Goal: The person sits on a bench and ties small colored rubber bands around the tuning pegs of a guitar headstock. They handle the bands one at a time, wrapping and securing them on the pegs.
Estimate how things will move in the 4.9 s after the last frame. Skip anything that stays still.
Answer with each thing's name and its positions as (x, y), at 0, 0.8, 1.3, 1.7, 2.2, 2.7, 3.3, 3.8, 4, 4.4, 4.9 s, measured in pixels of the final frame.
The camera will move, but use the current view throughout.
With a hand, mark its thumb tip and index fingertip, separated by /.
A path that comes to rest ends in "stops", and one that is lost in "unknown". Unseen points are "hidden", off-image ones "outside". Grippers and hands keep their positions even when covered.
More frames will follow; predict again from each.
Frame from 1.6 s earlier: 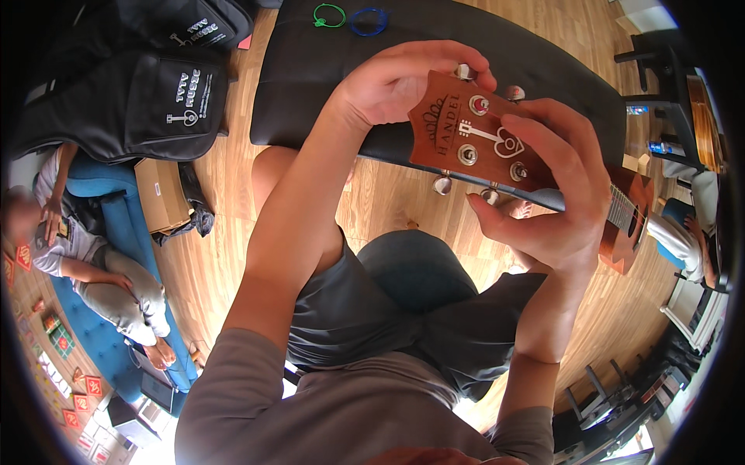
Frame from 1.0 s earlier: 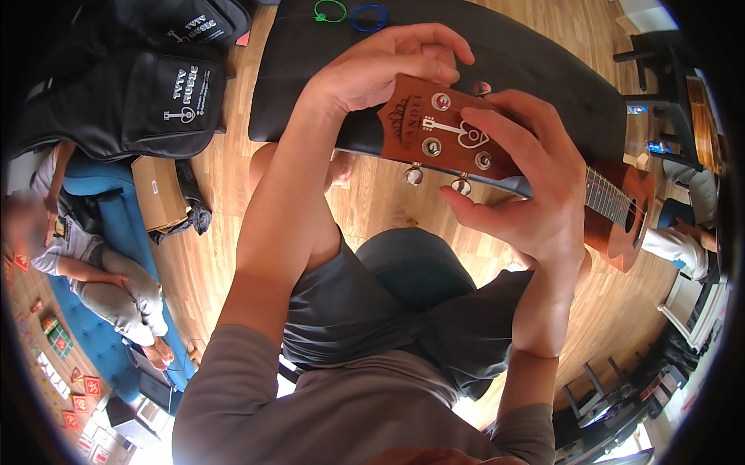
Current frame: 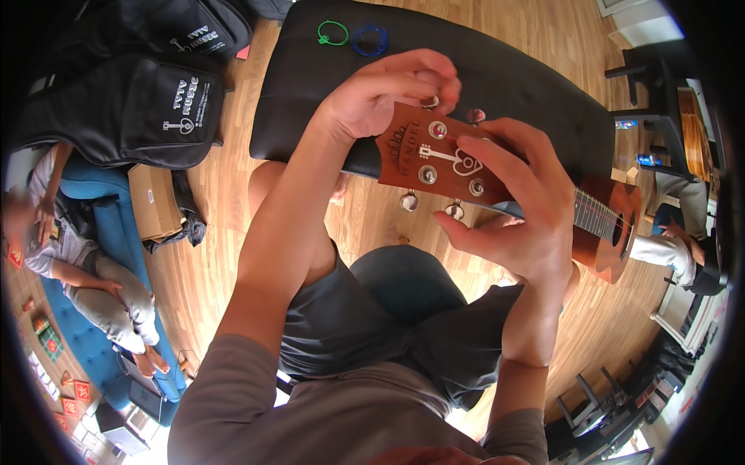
brown wooden ukulele: (588, 214) (595, 219) (607, 220) (588, 213) (610, 219) (609, 223) (589, 211) (608, 215) (607, 218) (604, 219) (577, 201)
left hand: (422, 98)/(455, 72) (427, 111)/(464, 96) (423, 108)/(449, 79) (434, 109)/(461, 91) (418, 106)/(435, 74) (413, 114)/(445, 81) (444, 111)/(462, 87) (415, 98)/(435, 71) (415, 108)/(429, 93) (419, 99)/(431, 95) (379, 47)/(426, 72)
right hand: (457, 207)/(468, 142) (459, 220)/(469, 161) (470, 219)/(489, 151) (451, 214)/(459, 150) (474, 224)/(493, 147) (470, 232)/(487, 161) (454, 210)/(468, 144) (471, 211)/(497, 138) (469, 225)/(492, 152) (468, 222)/(491, 148) (444, 181)/(470, 133)

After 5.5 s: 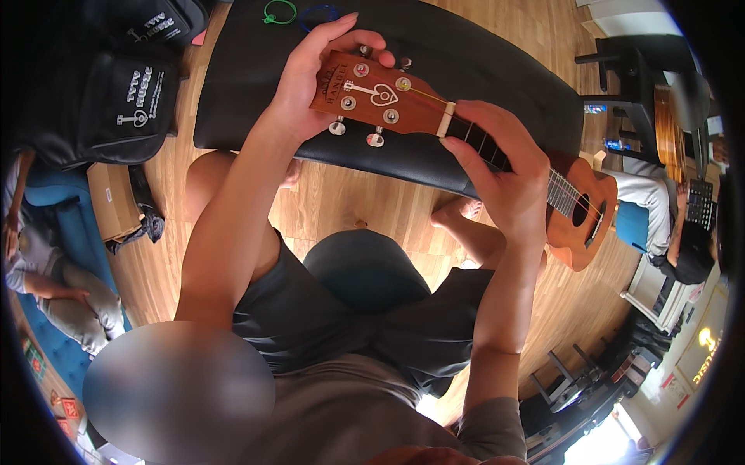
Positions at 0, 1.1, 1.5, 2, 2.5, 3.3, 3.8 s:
left hand: (346, 16)/(376, 43) (355, 11)/(406, 41) (361, 16)/(396, 40) (365, 46)/(383, 50) (376, 45)/(395, 52) (374, 60)/(381, 60) (382, 47)/(382, 63)
right hand: (448, 145)/(460, 114) (465, 133)/(478, 119) (457, 146)/(482, 122) (461, 164)/(489, 137) (464, 161)/(491, 137) (458, 163)/(482, 139) (454, 156)/(477, 132)

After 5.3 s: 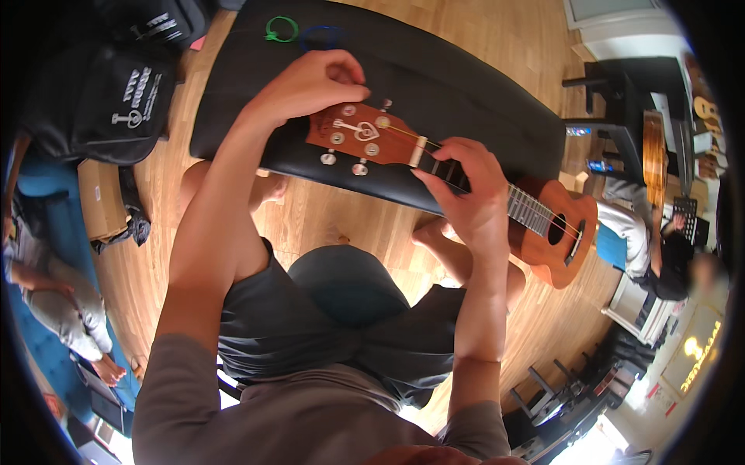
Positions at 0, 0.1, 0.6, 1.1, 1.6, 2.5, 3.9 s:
brown wooden ukulele: (518, 205) (522, 208) (529, 211) (515, 210) (483, 190) (510, 236) (507, 247)
left hand: (363, 93)/(356, 89) (363, 94)/(357, 88) (365, 75)/(374, 80) (371, 88)/(359, 90) (377, 93)/(365, 89) (371, 70)/(384, 90) (363, 78)/(386, 87)
right hand: (430, 177)/(449, 159) (428, 177)/(446, 159) (436, 178)/(459, 161) (414, 168)/(433, 136) (371, 152)/(374, 116) (386, 177)/(387, 130) (386, 183)/(387, 136)

